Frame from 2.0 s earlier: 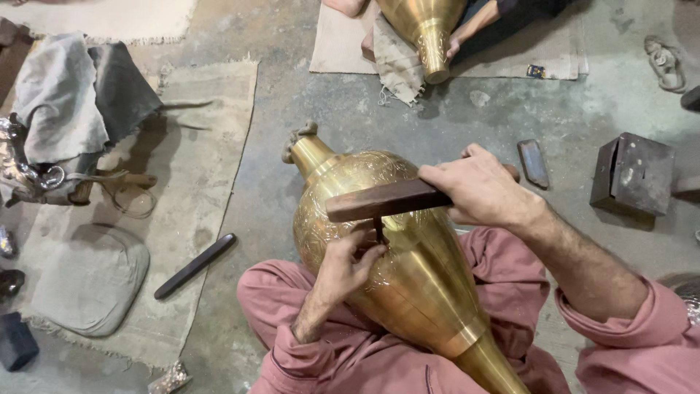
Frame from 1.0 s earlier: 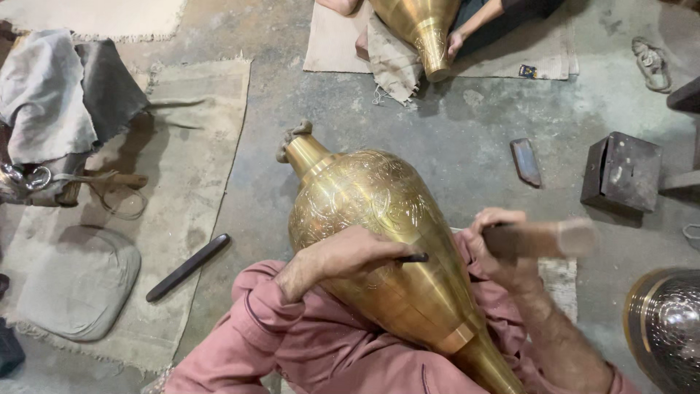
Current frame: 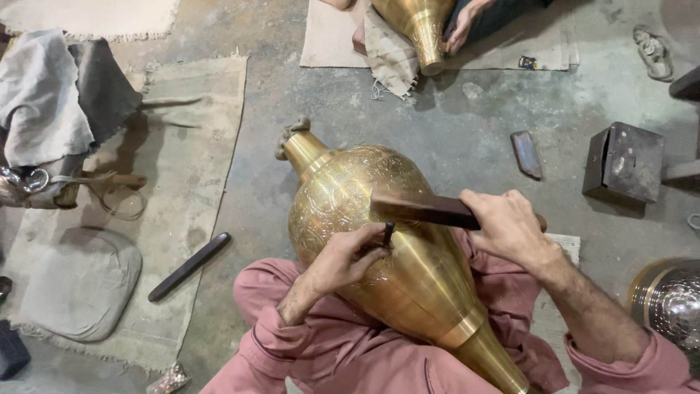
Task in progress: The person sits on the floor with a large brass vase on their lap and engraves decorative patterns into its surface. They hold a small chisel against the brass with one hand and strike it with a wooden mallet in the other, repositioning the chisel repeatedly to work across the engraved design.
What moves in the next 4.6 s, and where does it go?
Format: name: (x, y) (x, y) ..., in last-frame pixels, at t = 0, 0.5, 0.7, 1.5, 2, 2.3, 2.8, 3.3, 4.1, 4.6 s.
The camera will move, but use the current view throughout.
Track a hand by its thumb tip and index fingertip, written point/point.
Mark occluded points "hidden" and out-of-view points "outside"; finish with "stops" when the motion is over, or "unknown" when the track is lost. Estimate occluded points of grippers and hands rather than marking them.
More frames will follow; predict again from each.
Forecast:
wooden bar mallet: (443, 211) (481, 213) (457, 219) (504, 277) (468, 219) (444, 222) (431, 207) (429, 213) (432, 207) (420, 185)
small dark chisel: (387, 235) (394, 238) (392, 239) (409, 265) (371, 227) (382, 234) (388, 240) stops
left hand: (383, 255)/(390, 225) (384, 258)/(397, 231) (383, 257)/(395, 231) (379, 266)/(416, 260) (379, 248)/(381, 219) (383, 256)/(380, 226) (384, 257)/(386, 235) (386, 256)/(388, 229) (385, 255)/(387, 229) (386, 258)/(391, 234)
right hand: (461, 216)/(463, 204) (475, 235)/(475, 216) (480, 234)/(479, 214) (465, 255)/(481, 243) (463, 261)/(477, 231) (473, 252)/(470, 213) (470, 218)/(462, 191) (465, 224)/(457, 196) (471, 230)/(462, 203) (453, 219)/(442, 195)

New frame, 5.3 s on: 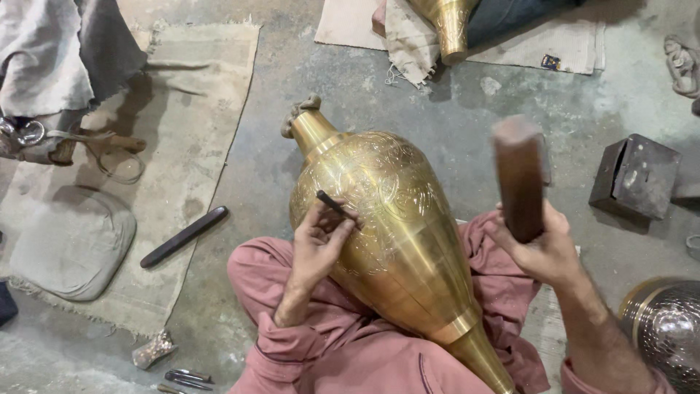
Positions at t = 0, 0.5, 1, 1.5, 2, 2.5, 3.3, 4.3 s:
wooden bar mallet: (522, 188) (494, 205) (452, 219) (439, 185) (477, 216) (468, 212) (420, 165) (452, 213)
small dark chisel: (334, 206) (366, 214) (375, 215) (387, 219) (404, 230) (395, 226) (366, 213) (380, 225)
left hand: (352, 226)/(348, 205) (370, 235)/(370, 209) (378, 237)/(375, 206) (382, 240)/(389, 213) (383, 246)/(409, 224) (385, 241)/(403, 217) (370, 234)/(366, 205) (379, 237)/(399, 214)
right hand: (487, 228)/(497, 210) (470, 244)/(475, 231) (483, 230)/(481, 210) (477, 207)/(467, 180) (496, 230)/(496, 204) (490, 219)/(492, 195) (448, 176)/(447, 158) (477, 211)/(480, 199)

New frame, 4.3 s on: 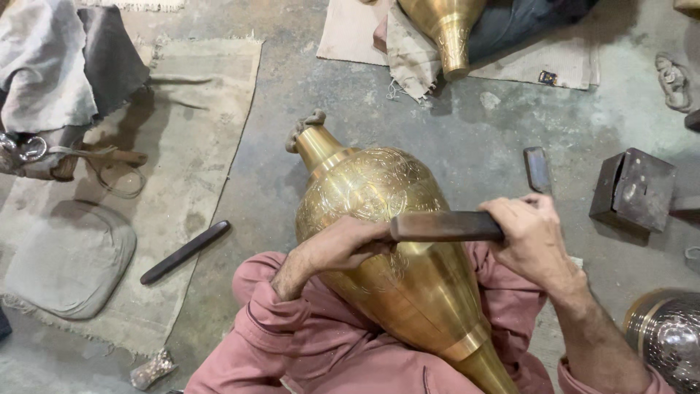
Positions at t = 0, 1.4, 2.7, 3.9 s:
wooden bar mallet: (457, 227) (502, 203) (481, 251) (465, 228)
small dark chisel: (386, 240) (405, 224) (408, 244) (397, 238)
left hand: (385, 252)/(405, 229) (392, 241)/(411, 215) (384, 249)/(414, 237) (381, 250)/(398, 229)
right hand: (482, 225)/(485, 213) (485, 220)/(491, 210) (483, 256)/(495, 233) (495, 244)/(491, 216)

